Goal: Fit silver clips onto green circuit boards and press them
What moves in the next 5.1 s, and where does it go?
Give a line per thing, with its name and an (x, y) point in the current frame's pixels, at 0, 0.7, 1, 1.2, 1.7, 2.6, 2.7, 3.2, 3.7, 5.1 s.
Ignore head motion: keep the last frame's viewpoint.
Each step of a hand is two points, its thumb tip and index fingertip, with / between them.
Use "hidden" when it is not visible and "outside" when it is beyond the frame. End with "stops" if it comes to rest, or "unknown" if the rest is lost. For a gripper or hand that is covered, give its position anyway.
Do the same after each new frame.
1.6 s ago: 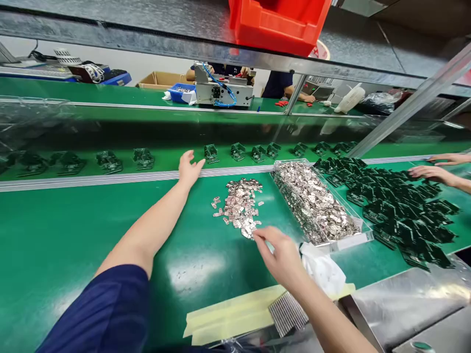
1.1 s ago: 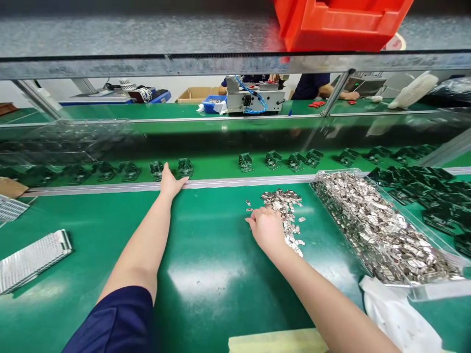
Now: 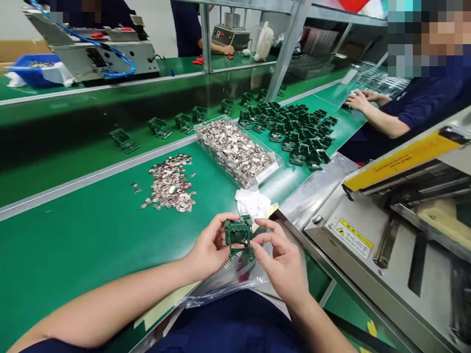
green circuit board: (238, 235) (241, 241) (239, 240) (238, 242) (245, 246) (237, 219) (238, 221) (241, 223) (244, 228) outside
left hand: (246, 248)/(238, 221) (240, 248)/(240, 225) (238, 243)/(237, 225) (240, 243)/(237, 225) (254, 252)/(248, 233) (248, 227)/(235, 211) (247, 225)/(235, 211) (240, 226)/(235, 211) (240, 232)/(236, 214) outside
right hand: (253, 241)/(252, 246) (246, 240)/(247, 247) (247, 239)/(246, 244) (245, 241)/(247, 247) (257, 253)/(258, 257) (235, 257)/(233, 271) (236, 256)/(235, 268) (259, 239)/(257, 237) (243, 230)/(242, 236) unknown

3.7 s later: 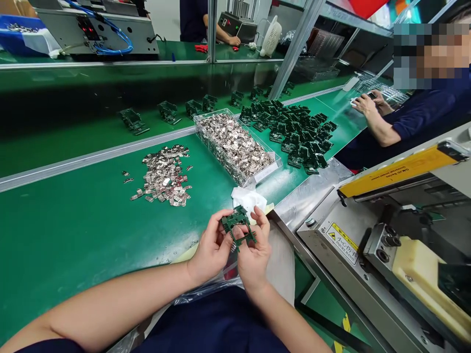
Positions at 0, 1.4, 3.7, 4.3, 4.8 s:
green circuit board: hidden hidden (113, 121) outside outside
left hand: (235, 231)/(232, 213) outside (115, 134)/(91, 121) (27, 167)/outside unknown
right hand: (238, 229)/(236, 235) outside (212, 206)/(205, 203) (138, 194)/(139, 197) (187, 220)/(183, 217)

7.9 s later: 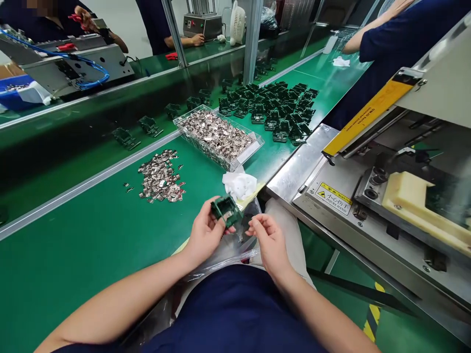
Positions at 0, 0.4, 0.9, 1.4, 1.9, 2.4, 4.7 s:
green circuit board: (226, 211) (223, 201) (224, 199) (228, 207) (234, 210) (410, 259) hidden
left hand: (232, 215)/(226, 203) (228, 204)/(220, 194) (225, 204)/(220, 191) (227, 213)/(225, 195) (231, 217)/(233, 200) (357, 243)/(386, 211) (118, 144)/(94, 138)
right hand: (249, 220)/(247, 224) (225, 228)/(226, 240) (232, 235)/(234, 244) (233, 210)/(231, 211) (233, 210)/(246, 213) (433, 287)/outside (225, 191)/(216, 187)

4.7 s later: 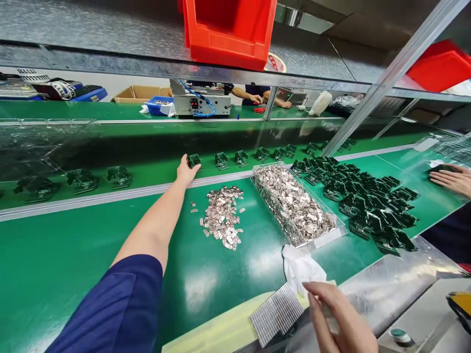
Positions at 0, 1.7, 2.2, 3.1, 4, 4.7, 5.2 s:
green circuit board: (194, 161) (109, 190) (218, 252) (271, 307) (272, 322) (296, 290) (295, 286)
left hand: (200, 166)/(188, 155) (138, 189)/(117, 187) (229, 271)/(213, 253) (270, 318)/(268, 290) (275, 327)/(269, 300) (311, 303)/(287, 277) (308, 300)/(286, 275)
right hand: (305, 291)/(297, 279) outside (260, 338)/(257, 341) (277, 312)/(275, 312) (275, 332)/(284, 334) (289, 343)/(283, 347) (281, 336)/outside

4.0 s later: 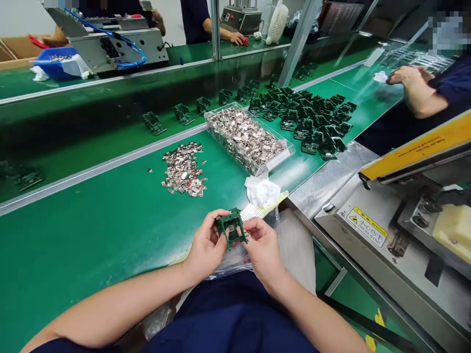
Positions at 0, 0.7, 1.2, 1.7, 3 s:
green circuit board: (232, 227) (251, 202) (251, 200) (253, 203) (311, 239)
left hand: (233, 229)/(230, 216) (260, 206)/(245, 197) (260, 205)/(245, 196) (257, 207)/(248, 195) (303, 240)/(306, 219)
right hand: (232, 231)/(242, 231) (251, 237)/(250, 242) (248, 236)/(244, 249) (265, 237)/(262, 239) (321, 274)/(333, 226)

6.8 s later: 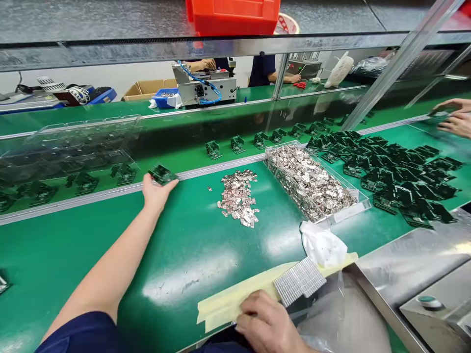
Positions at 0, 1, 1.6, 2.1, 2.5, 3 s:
green circuit board: (162, 176) (303, 277) (302, 284) (312, 299) (331, 320) (309, 259)
left hand: (180, 179)/(162, 173) (305, 292)/(304, 263) (300, 286)/(299, 266) (314, 301)/(308, 276) (337, 326)/(326, 295) (322, 271)/(301, 255)
right hand: (244, 327)/(237, 324) (310, 283)/(308, 289) (313, 287)/(313, 292) (318, 303)/(325, 314) (342, 327)/(344, 336) (306, 292)/(299, 306)

